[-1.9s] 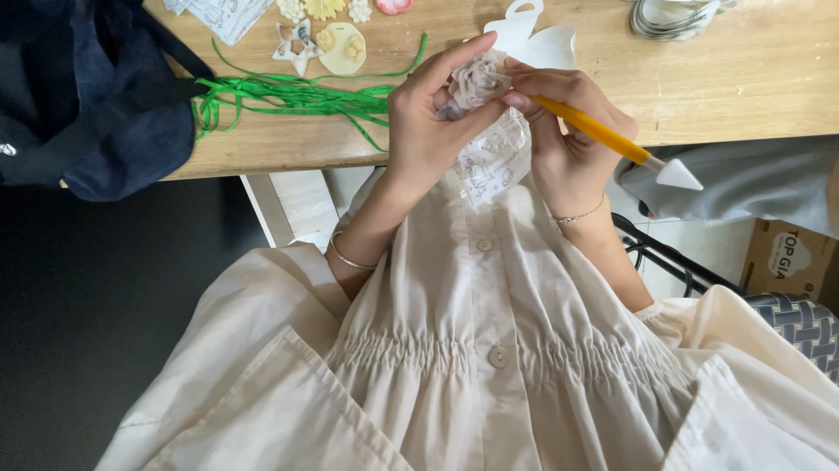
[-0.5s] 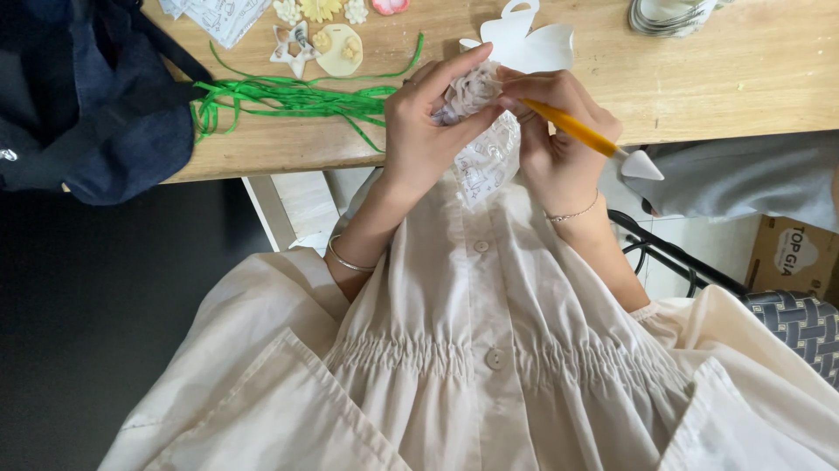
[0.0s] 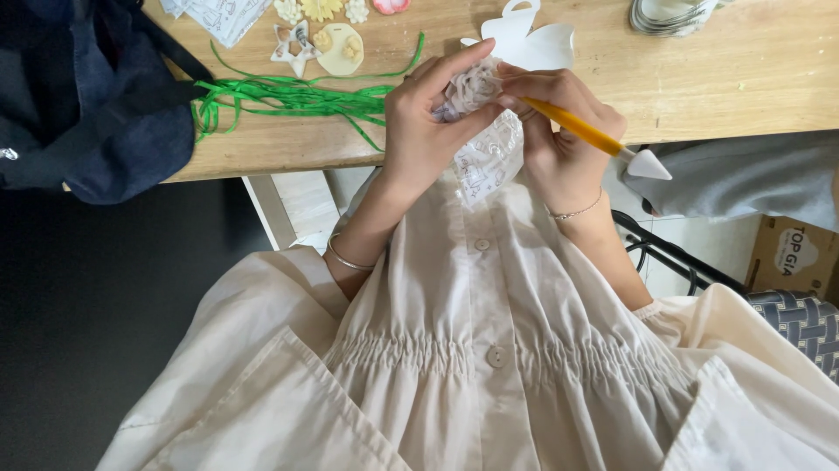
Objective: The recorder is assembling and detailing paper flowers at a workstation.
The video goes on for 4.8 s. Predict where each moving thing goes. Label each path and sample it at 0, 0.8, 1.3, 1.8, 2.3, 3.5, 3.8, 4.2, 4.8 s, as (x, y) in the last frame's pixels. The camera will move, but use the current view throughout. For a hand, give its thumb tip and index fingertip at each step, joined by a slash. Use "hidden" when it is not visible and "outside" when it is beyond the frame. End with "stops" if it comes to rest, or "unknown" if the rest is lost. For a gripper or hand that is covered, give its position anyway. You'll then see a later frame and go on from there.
white paper flower with printed paper tail: (473, 90) (466, 114) (464, 128) (468, 129) (467, 88) (466, 94) stops
yellow sculpting tool with white tips: (581, 130) (599, 131) (587, 144) (622, 128) (586, 158) (577, 143) (564, 148) (569, 146) (551, 147)
left hand: (498, 105)/(486, 40) (487, 147)/(497, 96) (479, 161)/(492, 111) (476, 163)/(496, 110) (484, 121)/(490, 57) (490, 119)/(494, 60) (489, 120)/(492, 62) stops
right hand: (514, 92)/(513, 91) (514, 105)/(512, 111) (523, 118)/(506, 123) (521, 116)/(516, 120) (510, 110)/(517, 110) (519, 107)/(512, 110) (526, 113)/(505, 108) (528, 112)/(514, 110) (524, 113)/(503, 108)

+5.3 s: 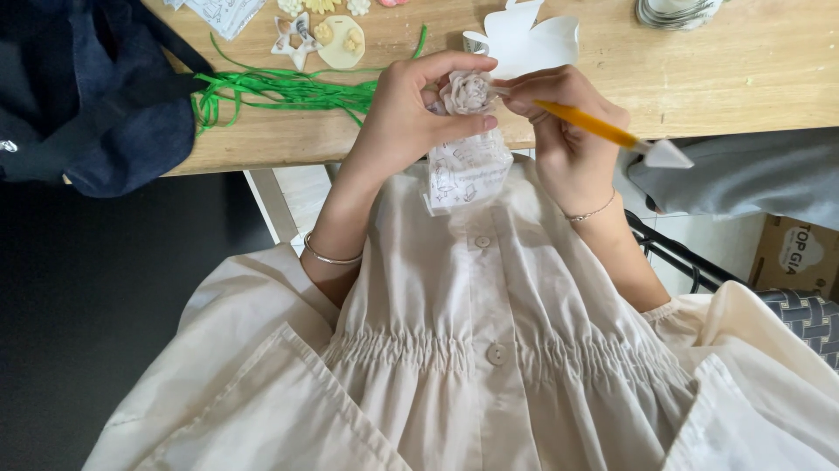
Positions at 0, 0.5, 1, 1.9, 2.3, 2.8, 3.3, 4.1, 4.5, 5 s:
white paper flower with printed paper tail: (467, 96) (465, 88) (463, 97) (459, 97) (460, 96) (458, 99) (449, 96) (430, 46) (413, 54) (377, 51)
yellow sculpting tool with white tips: (590, 124) (588, 141) (578, 106) (578, 94) (571, 96) (547, 102) (556, 62) (605, 69) (514, 90) (446, 105)
left hand: (491, 124)/(494, 65) (489, 114)/(495, 52) (480, 122)/(491, 61) (478, 121)/(485, 65) (476, 121)/(484, 64) (473, 123)/(479, 69) (467, 120)/(447, 71) (416, 57)/(427, 27) (416, 63)/(411, 28) (399, 66)/(367, 15)
right hand: (529, 99)/(520, 97) (521, 100)/(521, 102) (515, 97)/(509, 100) (514, 94)/(506, 96) (525, 88)/(508, 93) (519, 95)/(500, 97) (500, 76)/(498, 76) (542, 84)/(546, 80) (488, 92)/(491, 87) (440, 107)/(435, 91)

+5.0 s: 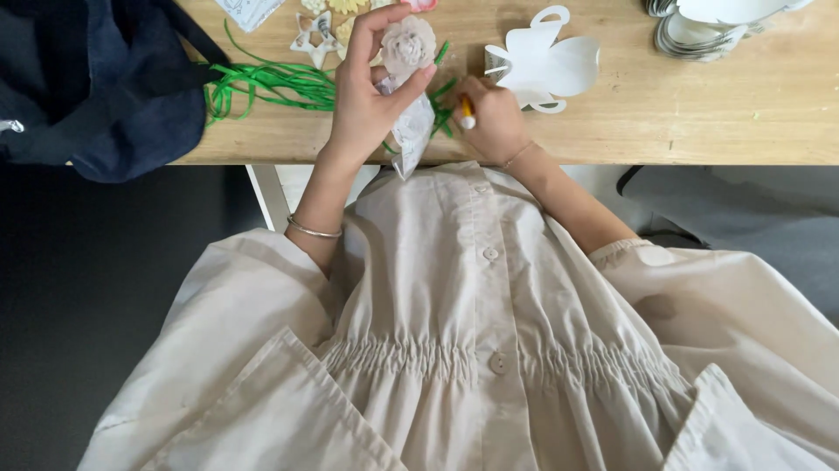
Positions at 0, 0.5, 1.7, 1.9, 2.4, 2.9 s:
white paper flower with printed paper tail: (408, 50) (433, 54) (441, 55) (443, 69) (433, 73) (433, 76)
yellow sculpting tool with white tips: (465, 109) (510, 121) (513, 109) (509, 109) (508, 102) (506, 109)
left hand: (428, 67)/(402, 13) (447, 74)/(441, 19) (451, 79)/(449, 23) (453, 89)/(456, 40) (447, 93)/(447, 54) (442, 100)/(447, 57)
right hand: (459, 110)/(457, 94) (471, 94)/(483, 91) (479, 93)/(490, 93) (482, 95)/(491, 94) (479, 94)/(486, 90) (483, 106)/(483, 99)

